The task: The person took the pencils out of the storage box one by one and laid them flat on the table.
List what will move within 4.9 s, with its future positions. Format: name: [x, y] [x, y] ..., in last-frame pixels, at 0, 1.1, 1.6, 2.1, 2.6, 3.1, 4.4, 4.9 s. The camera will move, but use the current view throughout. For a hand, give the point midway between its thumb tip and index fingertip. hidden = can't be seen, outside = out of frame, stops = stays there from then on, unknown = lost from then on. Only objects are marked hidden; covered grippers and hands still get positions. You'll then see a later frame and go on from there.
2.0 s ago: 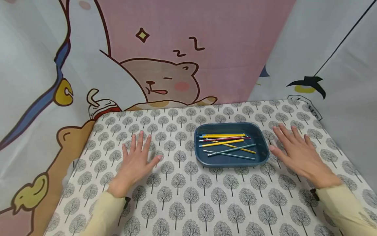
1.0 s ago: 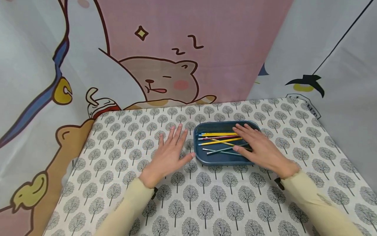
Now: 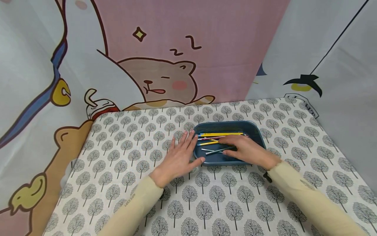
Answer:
teal pencil: [228, 149] [229, 148] [230, 146] [232, 143] [239, 141] [250, 140] [286, 134] [285, 136]
right hand: [225, 148] [223, 151] [226, 148] [230, 145] [236, 144] [249, 143] [284, 134] [282, 135]

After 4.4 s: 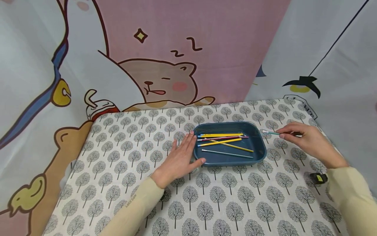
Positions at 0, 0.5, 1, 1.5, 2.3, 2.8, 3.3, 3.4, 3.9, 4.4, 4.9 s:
right hand: [284, 135] [281, 136] [277, 139] [276, 141] [276, 142] [276, 142] [279, 131] [277, 130] [247, 136] [227, 142] [221, 147]

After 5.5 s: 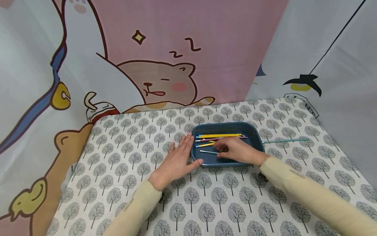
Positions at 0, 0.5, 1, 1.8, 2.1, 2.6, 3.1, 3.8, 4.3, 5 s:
teal pencil: [226, 154] [226, 154] [227, 155] [229, 147] [232, 145] [243, 141] [267, 141] [285, 140] [290, 141] [289, 144]
right hand: [219, 152] [219, 155] [220, 156] [224, 146] [227, 144] [240, 142] [263, 141] [283, 140] [288, 142] [287, 145]

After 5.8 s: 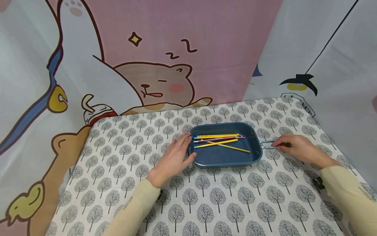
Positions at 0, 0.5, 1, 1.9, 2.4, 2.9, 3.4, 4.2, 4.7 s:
right hand: [280, 148] [280, 148] [279, 148] [275, 138] [258, 136] [238, 138] [223, 141] [213, 145] [209, 147]

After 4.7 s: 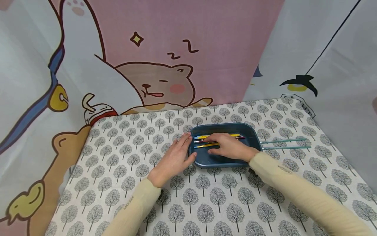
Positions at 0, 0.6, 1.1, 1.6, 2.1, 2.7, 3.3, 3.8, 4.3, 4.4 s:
yellow pencil with blue end: [216, 144] [216, 144] [218, 152] [218, 153] [219, 152] [222, 152] [225, 147] [231, 147] [245, 145] [249, 145]
right hand: [209, 147] [209, 148] [211, 151] [212, 153] [213, 152] [216, 152] [221, 148] [227, 147] [244, 146] [249, 145]

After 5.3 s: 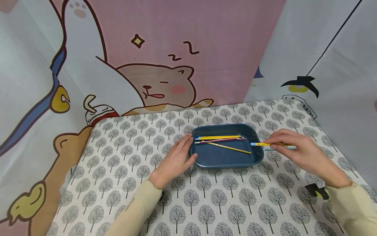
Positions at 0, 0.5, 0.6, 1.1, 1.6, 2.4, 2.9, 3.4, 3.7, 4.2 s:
yellow pencil with blue end: [275, 145] [285, 146] [286, 146] [288, 150] [288, 153] stops
right hand: [274, 146] [286, 146] [287, 146] [288, 150] [286, 153] [283, 155] [282, 155] [282, 156] [282, 157] [284, 153]

